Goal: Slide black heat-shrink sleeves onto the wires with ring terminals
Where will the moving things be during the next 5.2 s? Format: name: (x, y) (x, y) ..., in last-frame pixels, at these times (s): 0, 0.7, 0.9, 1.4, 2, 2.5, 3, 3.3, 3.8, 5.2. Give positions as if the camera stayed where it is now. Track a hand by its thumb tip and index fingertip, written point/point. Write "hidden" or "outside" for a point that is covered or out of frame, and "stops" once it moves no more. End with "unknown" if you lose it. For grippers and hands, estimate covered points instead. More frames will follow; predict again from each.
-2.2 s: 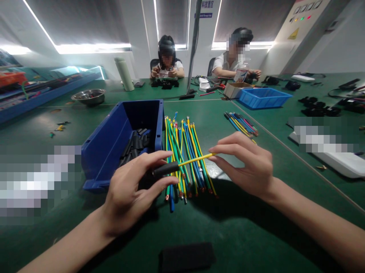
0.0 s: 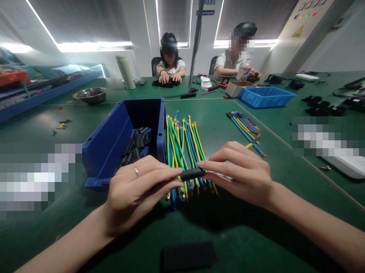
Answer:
yellow-green wire with ring terminal: (216, 165) (219, 164) (223, 160) (222, 161) (226, 173) (222, 168) (217, 164) (217, 152) (211, 157) (223, 143)
black heat-shrink sleeve: (192, 174) (192, 175) (191, 171) (185, 167) (178, 173) (173, 167) (174, 165) (175, 160) (169, 161) (210, 126)
left hand: (178, 183)/(185, 174) (179, 185)/(186, 178) (174, 178)/(182, 175) (167, 171)/(176, 171) (158, 167)/(166, 175) (154, 165)/(163, 171) (156, 164)/(161, 173) (157, 163)/(162, 170) (155, 162)/(158, 171) (160, 155)/(164, 160)
right hand: (205, 173)/(200, 167) (204, 172)/(198, 167) (207, 167)/(201, 164) (213, 164)/(205, 163) (223, 171)/(231, 174) (214, 170)/(234, 175) (214, 168)/(228, 173) (219, 151)/(233, 162) (213, 163)/(215, 159) (222, 146)/(218, 140)

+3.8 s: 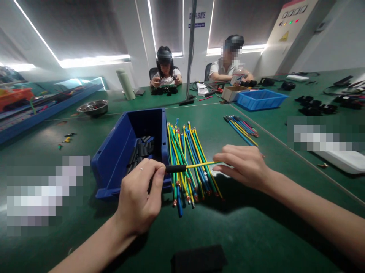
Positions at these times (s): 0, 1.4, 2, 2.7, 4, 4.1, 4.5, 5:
yellow-green wire with ring terminal: (212, 163) (224, 147) (220, 144) (221, 138) (240, 133) (240, 133) (237, 135) (237, 135)
black heat-shrink sleeve: (176, 168) (211, 132) (207, 127) (207, 122) (227, 121) (226, 121) stops
left hand: (161, 170)/(165, 179) (165, 163)/(169, 167) (159, 161)/(158, 172) (162, 170)/(167, 174) (163, 170)/(162, 170) (162, 170)/(162, 169) (163, 169)/(160, 168) (167, 175)/(159, 182)
right hand: (215, 168)/(217, 164) (223, 150)/(218, 145) (223, 152)/(214, 147) (221, 145)/(217, 139) (238, 135)/(241, 142) (239, 135)/(241, 140) (229, 139)/(227, 140) (205, 169)/(194, 156)

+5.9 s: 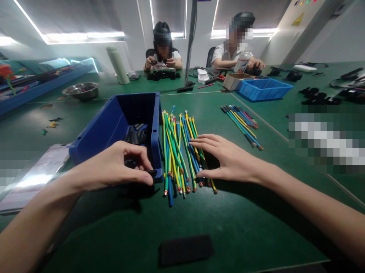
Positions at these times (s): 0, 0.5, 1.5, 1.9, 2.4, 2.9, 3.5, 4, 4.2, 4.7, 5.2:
blue wire with ring terminal: (197, 154) (198, 155) (200, 156) (211, 152) (212, 149) (223, 138) (210, 142) (206, 151) (205, 154) (206, 154) (209, 158)
black heat-shrink sleeve: hidden hidden hidden hidden hidden hidden hidden (151, 153) (154, 157) (155, 160) (154, 162)
left hand: (155, 180)/(147, 175) (158, 174)/(150, 174) (161, 174)/(149, 178) (160, 176)/(150, 176) (160, 177)/(150, 175) (156, 168)/(151, 171) (152, 157)/(150, 161) (151, 160)/(150, 162) (156, 161)/(152, 161) (160, 169)/(153, 162) (159, 170)/(158, 157)
right hand: (197, 177)/(189, 144) (201, 179)/(190, 142) (200, 197)/(188, 149) (210, 162)/(191, 150) (205, 147)/(207, 137) (213, 130)/(209, 132) (213, 147)/(211, 150) (210, 155)/(207, 157) (209, 156)/(205, 158) (210, 155)/(206, 158) (214, 159)/(209, 159)

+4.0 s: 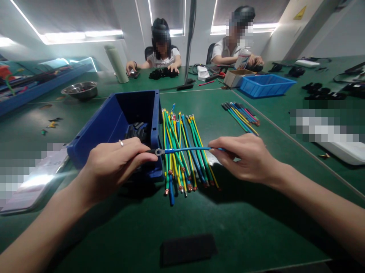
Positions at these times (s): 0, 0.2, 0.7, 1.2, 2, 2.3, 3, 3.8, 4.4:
blue wire with ring terminal: (208, 149) (207, 152) (207, 152) (211, 156) (211, 155) (213, 147) (212, 150) (213, 151) (221, 140)
black heat-shrink sleeve: (152, 152) (155, 156) (156, 159) (154, 161) (160, 164) (168, 152) (174, 158) (176, 158) (197, 114)
left hand: (151, 159)/(151, 161) (157, 160)/(153, 160) (160, 168)/(154, 161) (159, 169)/(158, 156) (169, 186)/(161, 153) (155, 161)/(157, 148) (160, 168)/(163, 157) (162, 168)/(162, 153) (144, 146)/(128, 118)
right hand: (212, 153)/(209, 155) (211, 154)/(206, 156) (212, 154)/(208, 156) (217, 157)/(211, 157) (217, 157)/(214, 159) (221, 149)/(217, 150) (217, 152)/(215, 156) (218, 152)/(215, 154) (215, 138)/(221, 143)

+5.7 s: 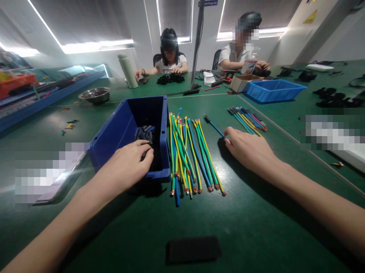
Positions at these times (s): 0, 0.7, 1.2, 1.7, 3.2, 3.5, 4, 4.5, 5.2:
blue wire with ring terminal: (226, 140) (228, 134) (236, 130) (242, 128) (240, 123) (245, 130) stops
black heat-shrink sleeve: (208, 120) (214, 114) (222, 112) (228, 111) stops
left hand: (153, 150)/(154, 153) (157, 150)/(155, 162) (157, 150)/(153, 163) (155, 149)/(158, 150) (154, 151)/(160, 150) (146, 147)/(155, 143) (153, 154)/(158, 155) (161, 172)/(162, 169) (161, 177)/(155, 172)
right hand: (228, 140)/(228, 139) (230, 139)/(230, 140) (235, 135)/(237, 135) (237, 133)/(243, 133) (234, 134)/(235, 137) (218, 144)/(213, 133) (213, 151)/(204, 140) stops

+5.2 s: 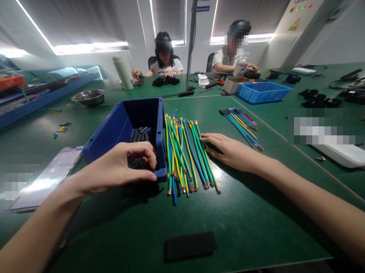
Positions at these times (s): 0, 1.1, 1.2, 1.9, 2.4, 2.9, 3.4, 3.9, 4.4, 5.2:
yellow-green wire with ring terminal: (206, 157) (206, 157) (206, 157) (206, 158) (206, 157) (210, 156) (221, 149) (233, 152) (237, 164) (246, 170)
left hand: (158, 176)/(151, 172) (156, 184)/(152, 172) (157, 184)/(154, 172) (160, 184)/(156, 172) (160, 181)/(155, 173) (157, 180)/(157, 174) (158, 182)/(156, 177) (158, 181)/(157, 177) (158, 181)/(155, 178) (160, 171)/(152, 177)
right hand: (208, 151)/(199, 142) (208, 152)/(199, 142) (208, 152)/(199, 142) (206, 161)/(199, 139) (207, 157)/(199, 140) (208, 153)/(200, 141) (217, 148)/(208, 136) (224, 146)/(219, 141) (216, 147)/(218, 148) (222, 152)/(218, 148)

